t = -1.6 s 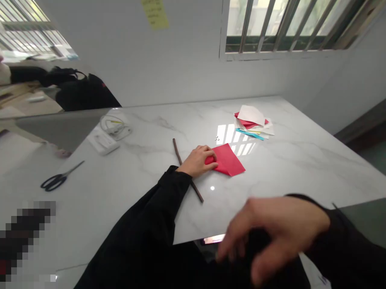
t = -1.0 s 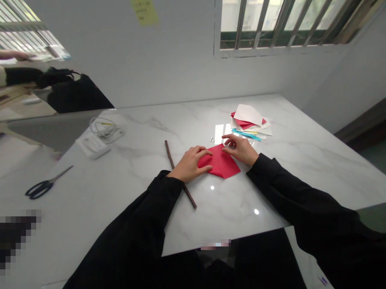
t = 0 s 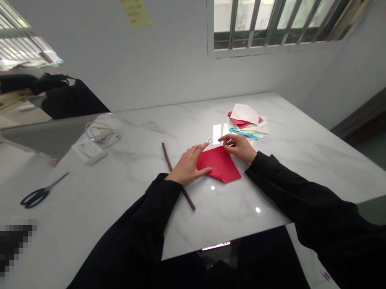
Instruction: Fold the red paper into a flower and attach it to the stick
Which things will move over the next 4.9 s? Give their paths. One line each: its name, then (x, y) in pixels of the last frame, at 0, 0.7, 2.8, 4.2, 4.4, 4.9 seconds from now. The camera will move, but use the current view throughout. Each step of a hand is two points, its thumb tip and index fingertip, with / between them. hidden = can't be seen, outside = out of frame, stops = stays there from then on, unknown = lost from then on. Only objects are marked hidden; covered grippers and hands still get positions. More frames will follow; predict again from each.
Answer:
red square paper sheet: (218, 164) (210, 148) (205, 152) (206, 155) stops
left hand: (213, 169)/(212, 145) (201, 149)/(180, 133) (194, 141)/(194, 142) (203, 145)/(202, 144) (203, 145)/(202, 145) (205, 147)/(203, 145)
right hand: (225, 147)/(219, 143) (228, 136)/(229, 130) unknown

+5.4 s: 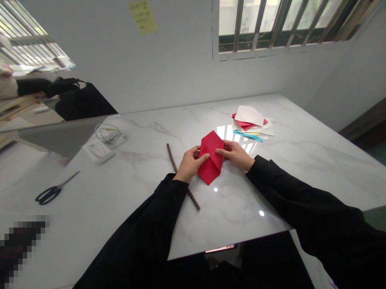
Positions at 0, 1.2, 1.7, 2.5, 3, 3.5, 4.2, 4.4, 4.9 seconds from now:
red square paper sheet: (210, 157) (212, 153) (208, 147) (215, 174) (216, 172) (218, 138) (208, 153) (210, 155) (214, 148)
left hand: (211, 154)/(209, 149) (208, 149)/(203, 143) (202, 148)/(198, 141) (211, 160)/(212, 157) (210, 161)/(213, 153) (200, 147)/(188, 130) (200, 148)/(195, 139) (199, 148)/(195, 138) (211, 164)/(214, 153)
right hand: (214, 150)/(213, 147) (218, 145)/(218, 140) (220, 145)/(222, 134) (217, 156)/(219, 159) (220, 156)/(218, 155) (231, 134)/(235, 134) (220, 149)/(222, 142) (220, 149)/(219, 141) (223, 147)/(221, 139)

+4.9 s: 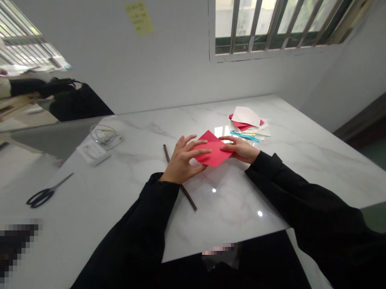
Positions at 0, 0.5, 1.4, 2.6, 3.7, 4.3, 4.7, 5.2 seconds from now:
red square paper sheet: (210, 149) (209, 156) (208, 156) (209, 156) (212, 165) stops
left hand: (207, 165)/(211, 154) (205, 172)/(210, 173) (209, 166)/(210, 158) (204, 166)/(207, 167) (206, 169)/(208, 169) (206, 167)/(208, 167) (205, 166)/(207, 166) (210, 169)/(210, 165)
right hand: (220, 148)/(218, 140) (217, 154)/(216, 149) (215, 163)/(215, 164) (214, 170)/(212, 168) (214, 161)/(215, 161) (215, 157)/(209, 153) stops

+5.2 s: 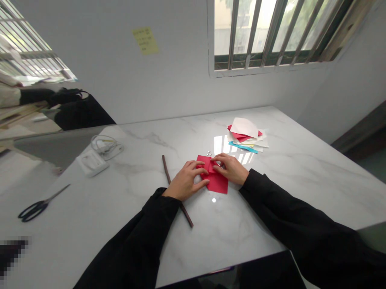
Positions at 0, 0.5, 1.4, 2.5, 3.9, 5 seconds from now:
right hand: (215, 167)/(210, 163) (215, 170)/(211, 162) (216, 169)/(211, 162) (214, 170)/(212, 163) (215, 171)/(211, 171) (210, 170)/(212, 168)

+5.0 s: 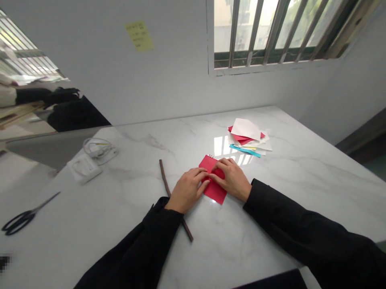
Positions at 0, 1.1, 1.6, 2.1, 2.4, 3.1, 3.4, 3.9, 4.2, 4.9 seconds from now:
left hand: (208, 181)/(211, 177) (206, 176)/(202, 162) (207, 183)/(206, 167) (210, 185)/(216, 170) (211, 186)/(218, 173) (210, 187)/(218, 174) stops
right hand: (211, 175)/(213, 173) (212, 174)/(214, 173) (212, 174)/(214, 173) (217, 168)/(213, 171) (221, 171)/(214, 168) (224, 178)/(214, 168) (228, 186)/(218, 168) (227, 180)/(218, 171) stops

